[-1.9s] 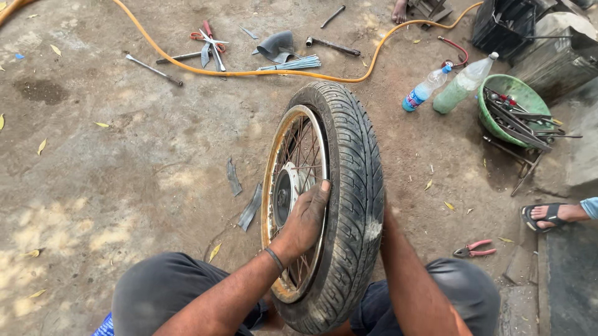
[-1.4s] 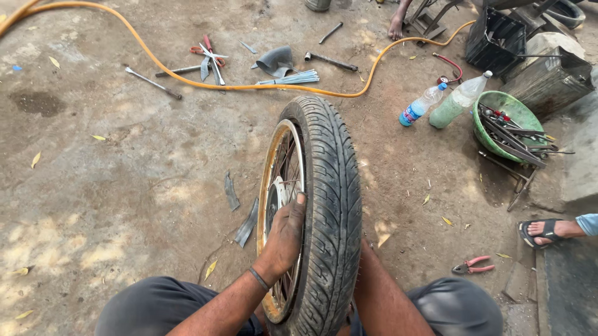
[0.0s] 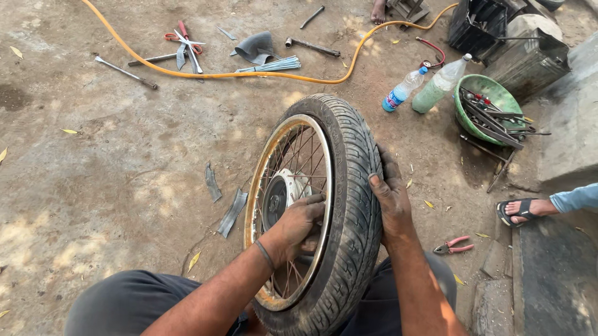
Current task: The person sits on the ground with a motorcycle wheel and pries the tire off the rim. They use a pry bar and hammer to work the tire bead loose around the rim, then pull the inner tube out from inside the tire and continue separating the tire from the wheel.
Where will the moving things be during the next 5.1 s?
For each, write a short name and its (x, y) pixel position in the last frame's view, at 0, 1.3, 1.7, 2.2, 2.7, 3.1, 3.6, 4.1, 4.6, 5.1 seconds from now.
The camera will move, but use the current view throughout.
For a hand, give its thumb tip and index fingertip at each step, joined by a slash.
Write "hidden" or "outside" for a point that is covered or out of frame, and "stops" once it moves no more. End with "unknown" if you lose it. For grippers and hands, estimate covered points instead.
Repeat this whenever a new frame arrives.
spoked motorcycle wheel with tire: (315, 213) (301, 190) (177, 190) (203, 194) (288, 199) (299, 189) (290, 192) (318, 189) (347, 188) (348, 192)
black rubber inner tube: hidden hidden (230, 213) (148, 182) (225, 193) (234, 190) (199, 195) (209, 160) (232, 150) (242, 177)
left hand: (320, 198)/(333, 203) (273, 168)/(300, 190) (64, 188)/(124, 168) (99, 240)/(126, 216) (284, 269)/(301, 273) (320, 218)/(315, 216) (236, 245)/(231, 243) (289, 240)/(278, 230) (317, 263)/(318, 249) (350, 265)/(349, 263)
right hand: (375, 178)/(378, 149) (360, 181)/(358, 162) (398, 195)/(393, 190) (391, 212)/(385, 206) (391, 195)/(386, 195) (395, 195)/(387, 192) (382, 198)/(376, 197) (354, 207)/(355, 200) stops

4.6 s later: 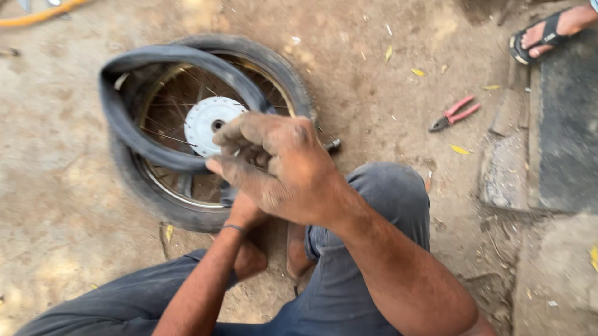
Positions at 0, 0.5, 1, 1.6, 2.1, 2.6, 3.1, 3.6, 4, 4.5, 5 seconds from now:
spoked motorcycle wheel with tire: (215, 131) (230, 132) (237, 139) (238, 135) (238, 134) (239, 150) (225, 157) (208, 166) (187, 174) (204, 173) (215, 161)
black rubber inner tube: (117, 107) (158, 132) (176, 158) (174, 158) (172, 157) (175, 181) (180, 185) (183, 183) (178, 176) (183, 173) (188, 178)
red-handled screwdriver pry bar: hidden hidden hidden hidden hidden hidden hidden hidden hidden (376, 104) (288, 146)
left hand: (284, 192)/(282, 176) (320, 182)/(321, 179) (287, 184)/(286, 185) (298, 191)/(300, 186) (297, 190)/(299, 187) (297, 193)/(298, 190) (294, 191)/(294, 189) (291, 189)/(291, 183) (297, 195)/(295, 190) (289, 199)/(291, 193) (290, 195)/(288, 189)
right hand: (216, 169)/(219, 145) (224, 164)/(228, 143) (252, 150)/(249, 136) (278, 140)/(276, 125) (302, 122)/(296, 105) unknown

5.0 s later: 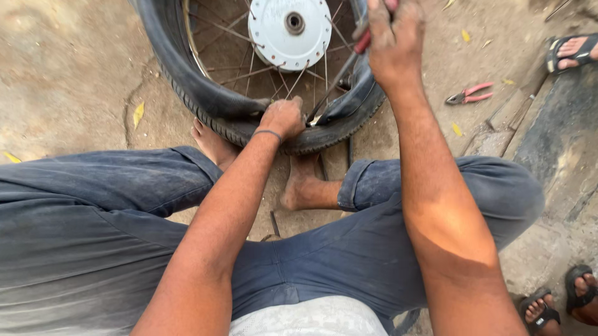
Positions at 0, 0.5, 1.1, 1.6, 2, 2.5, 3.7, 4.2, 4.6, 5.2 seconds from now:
black rubber inner tube: (173, 49) (170, 59) (165, 56) (156, 42) (147, 26) (144, 21) outside outside outside outside
red-handled screwdriver pry bar: (353, 58) (311, 71) (329, 124) (324, 180) (333, 184) (331, 182) (330, 173) (329, 172) (327, 170) (323, 166)
left hand: (297, 117)/(295, 109) (294, 123)/(290, 121) (298, 108)/(300, 106) (296, 118)/(295, 112) (296, 120)/(295, 116) (305, 120)/(303, 116) (304, 116)/(297, 112) (307, 116)/(298, 112) (305, 111)/(299, 109) (310, 112)/(301, 106)
right hand: outside/(373, 10) (303, 18)/(312, 23) (340, 125)/(340, 118) (330, 207)/(329, 179) (335, 204)/(336, 185) (332, 204)/(334, 185) (331, 196)/(334, 180) (330, 193)/(332, 174) (331, 190)/(332, 173) (326, 180)/(326, 166)

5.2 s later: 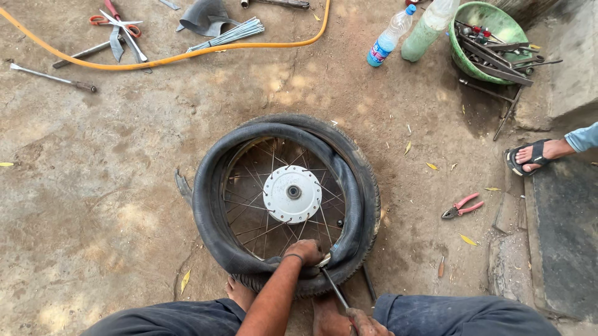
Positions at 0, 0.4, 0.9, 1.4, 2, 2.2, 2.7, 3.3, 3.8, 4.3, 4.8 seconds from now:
right hand: (352, 321)/(349, 305) (352, 316)/(350, 303) (353, 314)/(352, 305) (352, 311)/(353, 306) (353, 308)/(354, 306) (354, 309)/(355, 307) (354, 313)/(354, 307) (354, 315)/(353, 306) (355, 314)/(353, 305) (355, 324)/(353, 303) (355, 324)/(354, 305)

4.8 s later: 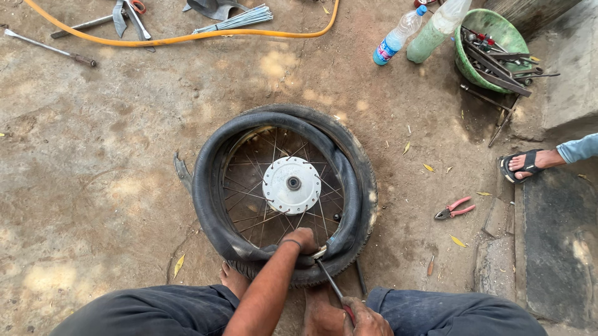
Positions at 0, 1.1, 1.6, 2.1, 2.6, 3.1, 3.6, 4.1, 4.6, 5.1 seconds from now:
red-handled screwdriver pry bar: (341, 298) (341, 298) (340, 297) (340, 297) (341, 297) (341, 296) (340, 295) (340, 271) (402, 204) (394, 233)
left hand: (316, 250)/(308, 243) (312, 247)/(309, 244) (313, 247)/(308, 243) (313, 246)/(310, 244) (314, 245)/(311, 243) (314, 245)/(310, 242) (313, 243)/(310, 240) (318, 241)/(312, 237) (322, 213)/(318, 209) (388, 220)/(390, 233)
right hand: (347, 316)/(346, 297) (346, 317)/(345, 298) (346, 318)/(345, 297) (346, 316)/(346, 298) (347, 316)/(345, 298) (348, 315)/(346, 298) (349, 312)/(346, 298) (337, 270)/(344, 270) (375, 191)/(383, 199) (389, 240)/(390, 223)

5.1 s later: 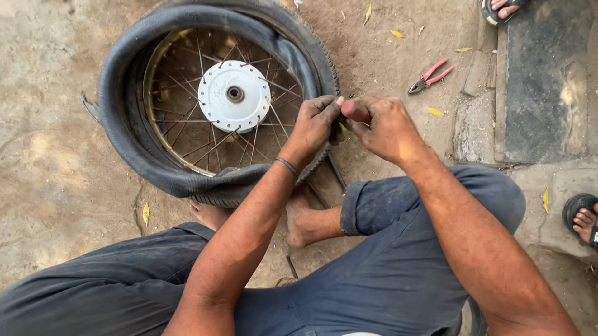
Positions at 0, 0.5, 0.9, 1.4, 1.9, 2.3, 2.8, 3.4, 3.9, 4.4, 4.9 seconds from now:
spoked motorcycle wheel with tire: (226, 99) (226, 99) (227, 100) (230, 98) (247, 112) (254, 142) (142, 87) (89, 69) (88, 72) (85, 79) (103, 87)
black rubber inner tube: (112, 98) (112, 98) (112, 96) (110, 96) (84, 129) (123, 159) hidden hidden (74, 214) (71, 212) (83, 209)
red-handled screwdriver pry bar: (353, 114) (393, 87) (431, 79) (440, 75) (394, 106) (398, 97) (315, 92) (359, 42) hidden outside outside
left hand: (344, 101)/(350, 115) (322, 104)/(314, 109) (308, 179)/(284, 156) (302, 191)/(280, 158) (340, 161)/(307, 135) (299, 159)/(276, 131) (5, 36)/(98, 50) outside outside/(18, 6) outside/(4, 3) outside/(46, 20)
right hand: (349, 123)/(347, 103) (374, 93)/(383, 88) (397, 73)/(405, 60) (413, 56)/(415, 49) (374, 84)/(375, 98) (387, 59)/(383, 41) (276, 87)/(276, 80) outside unknown

